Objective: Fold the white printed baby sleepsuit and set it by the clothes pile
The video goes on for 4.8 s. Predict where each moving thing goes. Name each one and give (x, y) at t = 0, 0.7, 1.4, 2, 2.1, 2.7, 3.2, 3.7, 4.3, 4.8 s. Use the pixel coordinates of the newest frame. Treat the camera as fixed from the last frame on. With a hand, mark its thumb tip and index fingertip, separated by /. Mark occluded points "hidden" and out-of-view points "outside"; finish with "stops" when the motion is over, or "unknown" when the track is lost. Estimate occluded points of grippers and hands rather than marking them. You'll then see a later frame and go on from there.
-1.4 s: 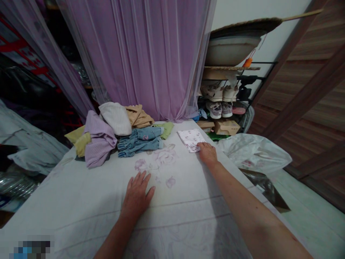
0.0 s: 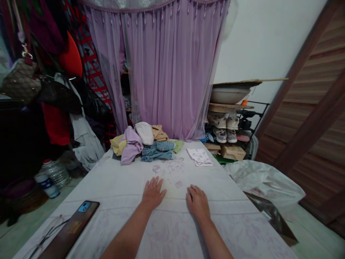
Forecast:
white ribbed garment: (144, 132) (144, 132) (144, 132) (144, 132) (144, 132) (144, 132) (144, 132) (149, 130) (154, 154) (162, 156)
left hand: (165, 190)/(162, 180) (159, 204)/(156, 191) (159, 207)/(156, 195) (158, 206)/(157, 197) (156, 202)/(156, 197) (144, 174)/(145, 172) (148, 154)/(148, 148) (150, 121)/(153, 114) (156, 167)/(159, 161) (167, 142)/(168, 145)
right hand: (190, 194)/(187, 189) (192, 196)/(188, 194) (193, 199)/(188, 197) (182, 186)/(179, 186) (179, 185)/(175, 185) (179, 187)/(175, 188) (179, 187)/(175, 188) (179, 188)/(175, 188) (180, 188)/(180, 180) (177, 183)/(184, 173)

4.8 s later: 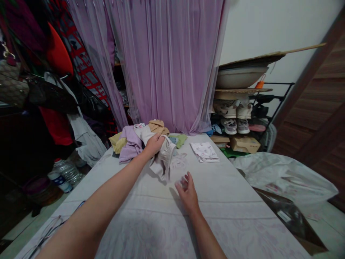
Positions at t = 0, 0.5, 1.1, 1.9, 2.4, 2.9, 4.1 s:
white ribbed garment: (161, 153) (171, 168) (167, 190) (187, 197) (189, 195) (189, 196) (193, 186)
tan garment: (158, 127) (158, 127) (158, 127) (178, 155) (180, 154) (158, 130) (154, 133)
left hand: (163, 139)/(166, 141) (173, 168)/(172, 160) (127, 147)/(132, 145) (163, 152)/(160, 148) (171, 149)/(169, 147) (156, 139)/(150, 130) (166, 145)/(164, 138)
right hand: (177, 182)/(185, 171) (190, 162)/(187, 158) (176, 181)/(168, 180) (222, 184)/(216, 184) (222, 184)/(214, 184) (222, 185)/(214, 184) (229, 184)/(230, 179)

